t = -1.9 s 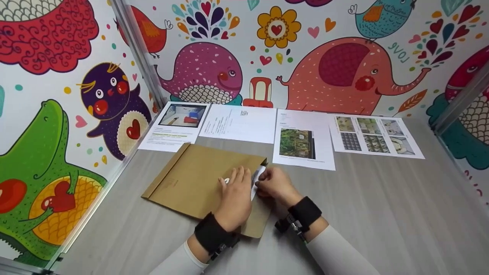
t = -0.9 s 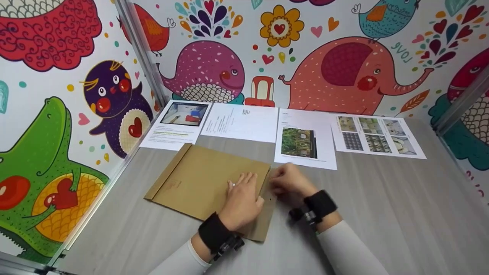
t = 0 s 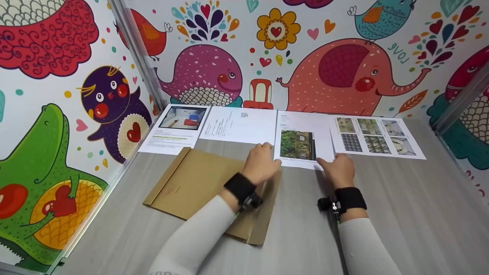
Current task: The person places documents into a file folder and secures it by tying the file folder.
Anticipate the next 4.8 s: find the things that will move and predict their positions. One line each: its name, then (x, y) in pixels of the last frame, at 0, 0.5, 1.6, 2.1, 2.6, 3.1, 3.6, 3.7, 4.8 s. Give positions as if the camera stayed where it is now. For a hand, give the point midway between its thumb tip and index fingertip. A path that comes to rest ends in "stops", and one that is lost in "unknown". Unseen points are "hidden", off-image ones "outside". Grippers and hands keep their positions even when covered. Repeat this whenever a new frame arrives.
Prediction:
sheet with green garden photo: (305, 139) (306, 141) (302, 145) (304, 139) (303, 114) (287, 110) (276, 122) (272, 125) (304, 143)
left hand: (274, 158) (287, 157) (288, 158) (280, 154) (279, 136) (273, 133) (246, 132) (239, 134) (243, 149)
right hand: (327, 162) (324, 169) (323, 158) (332, 159) (320, 147) (296, 148) (328, 138) (336, 138) (340, 151)

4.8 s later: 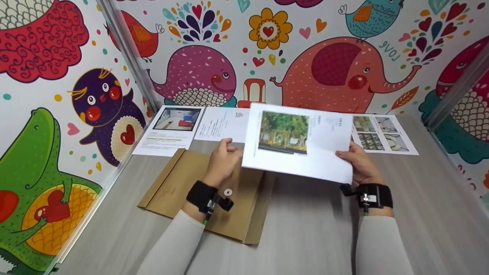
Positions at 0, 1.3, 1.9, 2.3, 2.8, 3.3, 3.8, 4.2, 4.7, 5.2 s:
brown kraft file folder: (206, 193) (196, 177) (198, 169) (198, 172) (197, 170) (196, 171) (196, 171) (202, 172) (202, 172) (211, 177)
sheet with green garden photo: (298, 141) (304, 142) (300, 157) (299, 153) (295, 152) (293, 154) (281, 153) (262, 160) (261, 165) (262, 168)
left hand: (238, 149) (234, 165) (240, 154) (243, 158) (241, 158) (240, 157) (240, 157) (246, 160) (246, 160) (257, 165)
right hand: (334, 149) (339, 146) (335, 155) (331, 153) (324, 154) (325, 155) (311, 154) (276, 160) (276, 166) (264, 173)

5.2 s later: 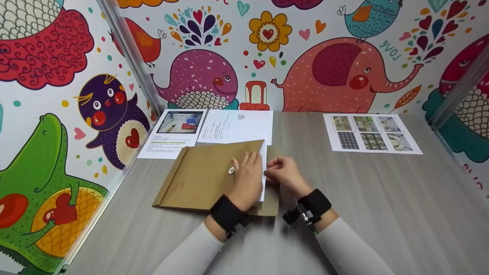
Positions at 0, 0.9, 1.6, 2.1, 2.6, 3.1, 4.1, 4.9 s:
sheet with six photos: (371, 133) (371, 133) (371, 133) (371, 133) (371, 133) (371, 133) (367, 136) (364, 147)
left hand: (259, 166) (272, 179) (276, 178) (290, 177) (309, 181) (314, 175) (315, 170) (316, 167)
right hand: (266, 174) (303, 159) (322, 161) (333, 161) (350, 158) (364, 150) (346, 159) (394, 163)

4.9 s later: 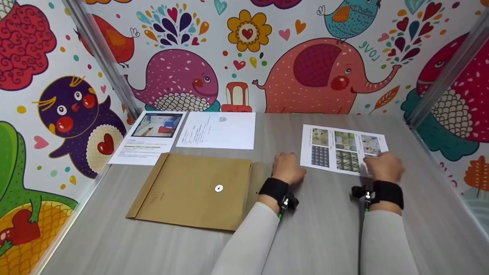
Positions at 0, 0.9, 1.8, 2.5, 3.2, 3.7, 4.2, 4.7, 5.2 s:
brown kraft file folder: (196, 191) (196, 191) (196, 191) (196, 191) (196, 191) (197, 193) (197, 192) (198, 189) (198, 178)
sheet with six photos: (345, 150) (341, 157) (345, 157) (344, 160) (335, 147) (324, 157) (318, 157) (318, 156) (332, 140)
left hand: (299, 170) (304, 163) (305, 166) (307, 159) (263, 171) (244, 193) (246, 191) (246, 181) (245, 161)
right hand: (375, 163) (377, 173) (377, 165) (378, 165) (369, 152) (356, 157) (353, 162) (349, 158) (366, 145)

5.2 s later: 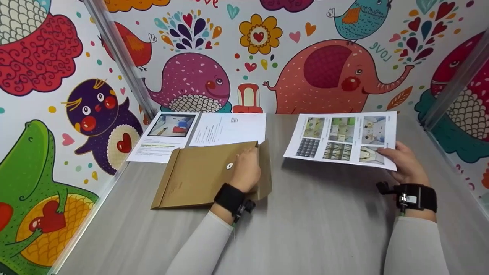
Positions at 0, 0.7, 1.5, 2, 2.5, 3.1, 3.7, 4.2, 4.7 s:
brown kraft file folder: (210, 176) (209, 175) (208, 174) (206, 172) (207, 173) (213, 173) (218, 174) (225, 176) (233, 180)
sheet with six photos: (342, 140) (318, 146) (307, 153) (302, 151) (289, 153) (278, 159) (277, 164) (278, 166) hidden
left hand: (256, 159) (251, 151) (251, 151) (247, 149) (249, 150) (258, 154) (261, 154) (270, 159) (278, 164)
right hand: (377, 145) (352, 144) (335, 152) (331, 153) (317, 154) (295, 158) (294, 162) (285, 169) (287, 169)

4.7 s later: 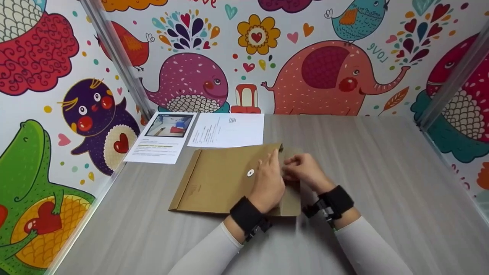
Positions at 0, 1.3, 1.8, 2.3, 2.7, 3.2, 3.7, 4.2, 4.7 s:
brown kraft file folder: (231, 180) (231, 190) stops
white sheet with text only: (227, 130) (227, 130) (227, 130) (227, 130) (227, 130) (228, 131) (231, 137) (235, 135) (249, 131)
left hand: (277, 164) (274, 169) (250, 158) (231, 152) (218, 148) (209, 147) (211, 150) (216, 149) (222, 130)
right hand: (285, 169) (312, 155) (307, 157) (287, 146) (260, 145) (255, 149) (259, 151) (258, 150) (266, 138)

